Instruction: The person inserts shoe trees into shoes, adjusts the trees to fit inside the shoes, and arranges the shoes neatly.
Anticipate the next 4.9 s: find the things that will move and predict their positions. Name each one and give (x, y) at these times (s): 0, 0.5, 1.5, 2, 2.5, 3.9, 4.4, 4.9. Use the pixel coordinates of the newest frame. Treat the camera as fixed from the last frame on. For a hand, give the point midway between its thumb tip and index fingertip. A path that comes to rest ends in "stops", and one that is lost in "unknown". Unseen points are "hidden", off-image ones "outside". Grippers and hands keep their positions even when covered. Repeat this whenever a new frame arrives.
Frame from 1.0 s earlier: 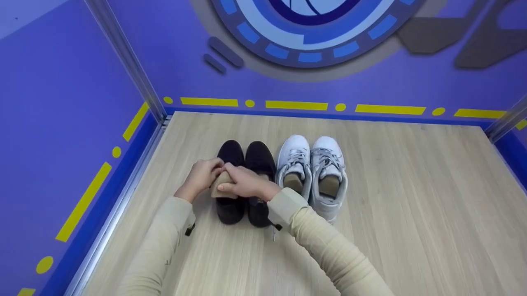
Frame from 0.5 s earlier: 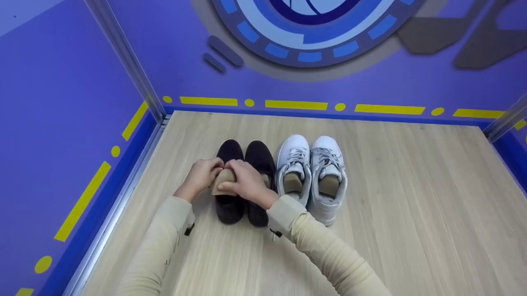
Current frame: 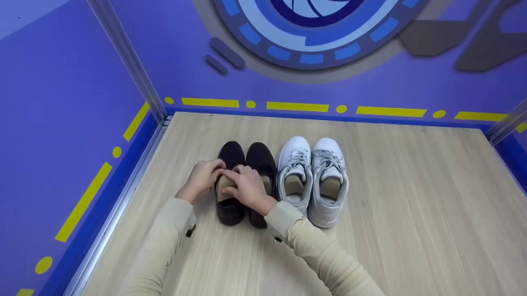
left hand: (228, 172) (228, 173) (228, 174) (228, 173) (227, 173) (234, 174) (221, 157) (207, 150)
right hand: (226, 185) (227, 181) (231, 183) (231, 181) (234, 179) (244, 172) (279, 152) (323, 130)

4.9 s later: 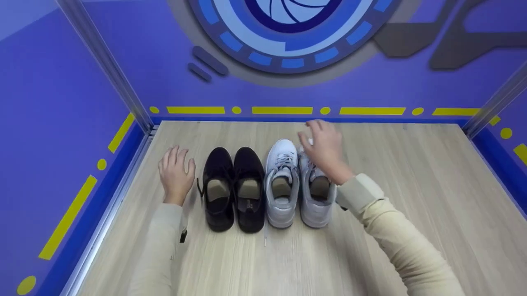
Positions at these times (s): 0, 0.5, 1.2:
left hand: (193, 158) (194, 156) (214, 166)
right hand: (306, 132) (339, 143) (327, 161)

